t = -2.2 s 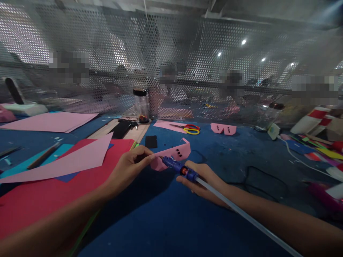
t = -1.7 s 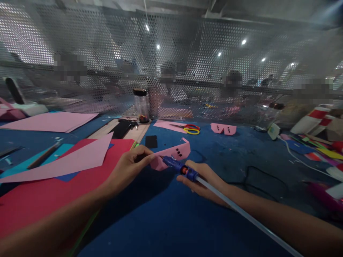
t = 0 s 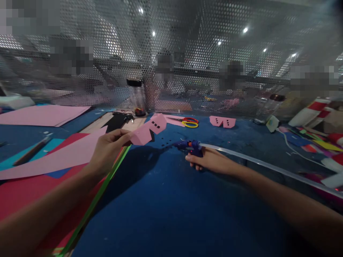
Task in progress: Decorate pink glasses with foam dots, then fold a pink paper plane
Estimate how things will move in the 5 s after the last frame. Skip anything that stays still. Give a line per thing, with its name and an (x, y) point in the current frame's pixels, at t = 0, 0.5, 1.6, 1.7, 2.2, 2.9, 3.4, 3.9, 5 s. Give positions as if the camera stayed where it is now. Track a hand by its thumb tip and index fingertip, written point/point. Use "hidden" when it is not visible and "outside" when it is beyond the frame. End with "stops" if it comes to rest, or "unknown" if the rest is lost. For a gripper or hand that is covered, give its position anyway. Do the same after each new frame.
pink paper glasses: (148, 130) (149, 130) (149, 131) (150, 132) (161, 141) (166, 146) stops
blue hot glue gun: (189, 146) (186, 147) (188, 146) (187, 147) (180, 159) (178, 160) stops
black foam dot: hidden hidden hidden (166, 145) (154, 149) stops
left hand: (135, 134)/(136, 136) (136, 136)/(136, 138) (137, 135)/(137, 138) (137, 136)/(138, 138) (147, 143)/(147, 149) (151, 147)/(151, 153) stops
right hand: (185, 159)/(190, 163) (183, 160)/(186, 162) (183, 158)/(188, 160) (183, 160)/(186, 160) (178, 173)/(185, 171) stops

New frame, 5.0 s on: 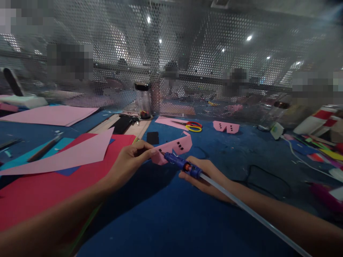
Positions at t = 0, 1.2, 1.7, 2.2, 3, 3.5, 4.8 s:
pink paper glasses: (171, 148) (171, 148) (171, 148) (171, 148) (170, 148) (170, 147) (153, 130)
blue hot glue gun: (183, 165) (183, 165) (183, 165) (183, 165) (182, 165) (184, 163) (198, 144)
black foam dot: (160, 150) (159, 148) (159, 148) (159, 149) (159, 149) (159, 149) (143, 133)
left hand: (157, 150)/(157, 156) (155, 149)/(156, 154) (156, 149)/(156, 154) (157, 149)/(157, 155) (157, 148)/(157, 154) (155, 147)/(156, 153) (140, 135)/(140, 138)
right hand: (181, 176)/(189, 175) (182, 177)/(192, 175) (182, 177)/(193, 175) (181, 177)/(192, 175) (182, 177)/(194, 175) (182, 176)/(194, 175) (193, 155)/(197, 159)

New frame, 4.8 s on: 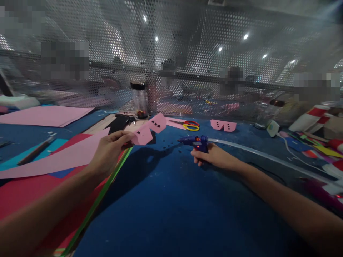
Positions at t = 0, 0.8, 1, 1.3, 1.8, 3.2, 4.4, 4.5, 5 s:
pink paper glasses: (149, 129) (145, 126) (145, 127) (145, 127) (150, 130) (164, 144) stops
blue hot glue gun: (195, 143) (183, 147) (182, 147) (182, 147) (187, 148) (176, 162) stops
black foam dot: (139, 133) (135, 130) (135, 131) (135, 131) (140, 134) (153, 146) stops
black foam dot: hidden hidden hidden hidden (163, 146) (155, 149) stops
left hand: (136, 135)/(136, 138) (133, 134)/(132, 136) (133, 134)/(132, 136) (133, 134)/(133, 136) (137, 136)/(138, 139) (150, 146)/(151, 151) stops
right hand: (190, 154)/(194, 158) (180, 159)/(185, 161) (180, 159)/(185, 161) (179, 159)/(184, 161) (181, 162)/(185, 164) (179, 173)/(181, 168) stops

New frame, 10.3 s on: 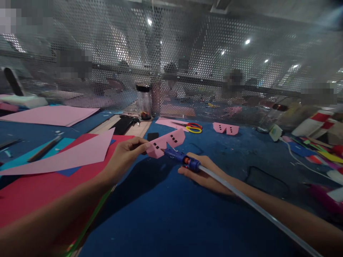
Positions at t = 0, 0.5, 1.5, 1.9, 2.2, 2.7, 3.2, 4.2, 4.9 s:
pink paper glasses: (166, 142) (153, 130) (146, 126) (146, 127) (148, 129) (161, 139) (169, 146) stops
blue hot glue gun: (183, 159) (193, 146) (186, 146) (186, 146) (188, 145) (186, 160) (185, 170) (184, 173) (184, 173)
black foam dot: (155, 144) (144, 133) (136, 130) (136, 131) (138, 132) (151, 142) (157, 147) stops
black foam dot: (157, 147) (147, 136) (139, 132) (139, 133) (141, 134) (153, 144) (159, 150) (161, 154) (161, 153)
black foam dot: hidden hidden (172, 146) (172, 146) (170, 143) (161, 152) (162, 156) stops
left hand: (151, 144)/(152, 148) (141, 136)/(141, 140) (133, 132)/(134, 136) (134, 135)/(133, 137) (137, 134)/(136, 136) (148, 142)/(149, 144) (154, 148)/(154, 152) (155, 150)/(155, 155) (155, 149)/(155, 155)
right hand: (180, 172)/(187, 171) (184, 158)/(187, 159) (184, 154)/(189, 158) (184, 153)/(190, 159) (184, 153)/(187, 157) (185, 174)/(191, 173) (191, 180)/(190, 178) (191, 180)/(187, 174) (191, 180)/(187, 175)

